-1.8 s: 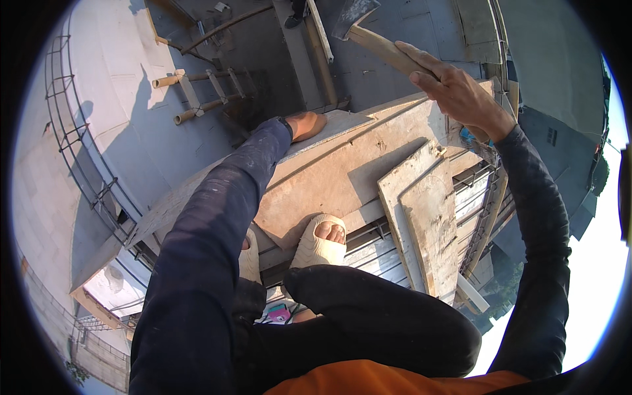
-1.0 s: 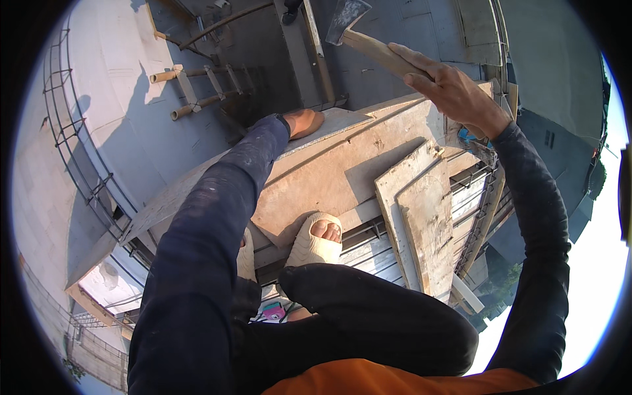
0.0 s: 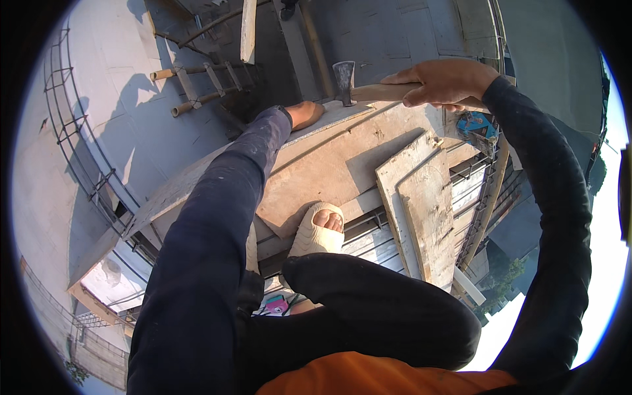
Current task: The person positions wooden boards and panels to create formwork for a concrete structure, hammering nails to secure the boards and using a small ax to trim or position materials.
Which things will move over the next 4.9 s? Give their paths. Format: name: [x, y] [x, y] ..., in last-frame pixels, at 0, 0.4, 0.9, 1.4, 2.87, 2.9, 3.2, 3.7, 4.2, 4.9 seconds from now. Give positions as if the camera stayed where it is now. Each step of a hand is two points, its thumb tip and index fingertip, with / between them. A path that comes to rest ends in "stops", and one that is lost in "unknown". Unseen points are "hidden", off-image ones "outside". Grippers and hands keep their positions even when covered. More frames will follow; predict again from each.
small ax with wooden handle: [387, 93] [452, 131] [370, 184] [344, 204] [342, 221] [342, 221] [340, 220] [337, 219] [336, 215] [351, 216]
steel nail: hidden hidden hidden hidden hidden hidden [114, 261] [106, 278] [185, 232] [194, 243]
left hand: [319, 108]/[315, 116] [239, 167]/[227, 156] [236, 169]/[228, 162] [173, 208]/[161, 198] [116, 260]/[118, 260] [119, 257]/[120, 257] [114, 267]/[116, 268] [108, 281]/[111, 280] [182, 238]/[183, 234] [186, 241]/[188, 231]
right hand: [406, 98]/[396, 81] [442, 162]/[449, 138] [365, 233]/[377, 204] [351, 205]/[365, 174] [335, 259]/[352, 228] [338, 259]/[356, 228] [338, 259]/[354, 226] [339, 255]/[352, 223] [339, 257]/[353, 225] [351, 257]/[364, 227]

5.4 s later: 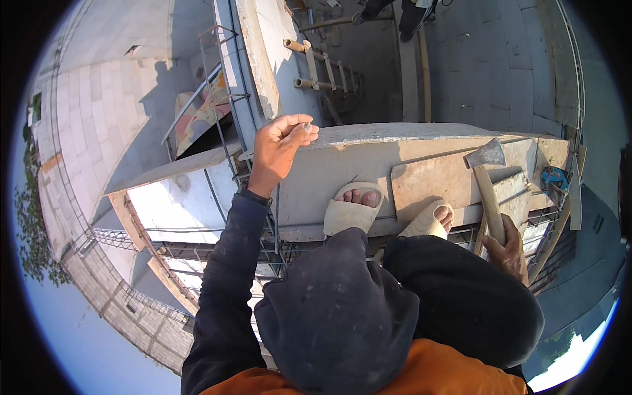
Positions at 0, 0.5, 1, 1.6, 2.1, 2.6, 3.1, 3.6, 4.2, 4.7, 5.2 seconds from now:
small ax with wooden handle: [488, 196] [478, 112] [392, 107] [383, 131] [376, 119] [379, 111] [378, 128] [375, 125] [370, 98] [368, 78] [375, 54]
steel nail: [308, 126] [342, 112] [338, 125] [342, 126] stops
left hand: [308, 125]/[310, 121] [343, 112]/[341, 118] [338, 128]/[339, 130] [339, 132]/[337, 133] [340, 131]/[338, 132] [339, 131]/[339, 130] [336, 132]/[337, 131] [321, 166]/[315, 143] [309, 150]/[312, 144] [312, 148]/[311, 150] [313, 148]/[312, 149]
right hand: [486, 240]/[492, 218] [500, 170]/[495, 134] [421, 145]/[413, 104] [404, 165]/[397, 130] [402, 149]/[392, 112] [394, 138]/[379, 94] [397, 146]/[384, 112] [395, 141]/[382, 108] [390, 118]/[379, 83] [387, 102]/[372, 67] [387, 89]/[384, 57]

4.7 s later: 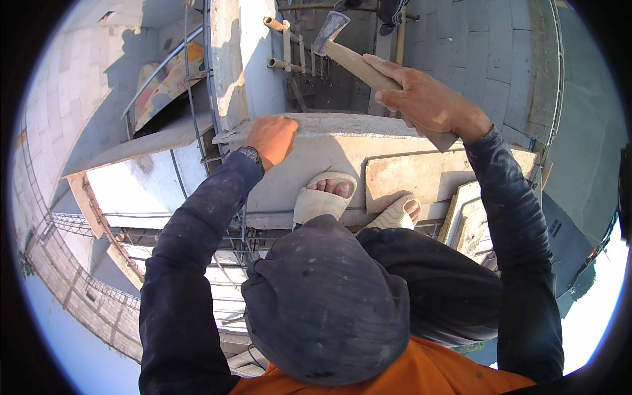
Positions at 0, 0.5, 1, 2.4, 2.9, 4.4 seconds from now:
small ax with wooden handle: [365, 72] [376, 50] [365, 72] [368, 124] [383, 115] [474, 182]
left hand: [288, 133]/[286, 135] [289, 133]/[287, 135] [292, 130]/[291, 132] [286, 133]/[286, 135] [295, 135]/[296, 129] [378, 183]/[375, 189]
right hand: [382, 99]/[369, 62] [383, 87]/[382, 53] [376, 102]/[370, 64] [376, 138]/[362, 115] [395, 137]/[388, 103] [448, 216]/[452, 206]

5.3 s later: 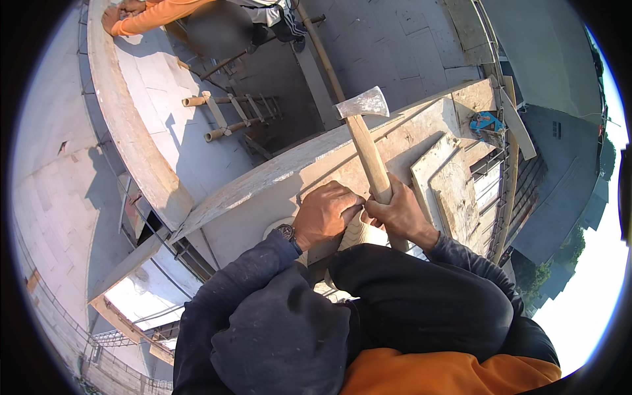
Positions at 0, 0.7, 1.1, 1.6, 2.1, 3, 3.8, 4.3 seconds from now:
small ax with wooden handle: [370, 158] [422, 112] [368, 126] [340, 141] [346, 132] [336, 104] [331, 111] [324, 100]
steel nail: [362, 203] [304, 141] [308, 143] [306, 145] stops
left hand: [356, 209]/[359, 202] [305, 139]/[305, 143] [309, 145]/[310, 148] [307, 147]/[303, 153] [309, 145]/[309, 149] [312, 146]/[310, 149] [291, 181]/[279, 173] [291, 181]/[279, 178]
right hand: [370, 202]/[375, 195] [432, 150]/[431, 127] [403, 158]/[390, 123] [367, 161]/[358, 134] [375, 150]/[365, 126] [364, 133]/[348, 102] [361, 125]/[341, 102] [347, 118]/[336, 89]

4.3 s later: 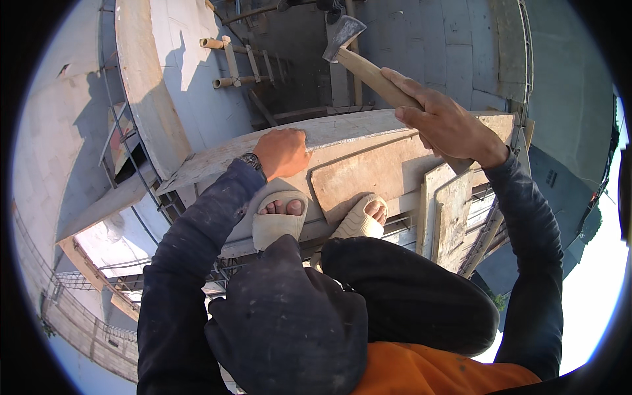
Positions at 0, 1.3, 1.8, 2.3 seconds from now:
small ax with wooden handle: [380, 85] [377, 133] [377, 130] [383, 116]
right hand: [401, 113]/[394, 78] [396, 147]/[381, 116] [391, 140]/[377, 111] [392, 126]/[379, 103]

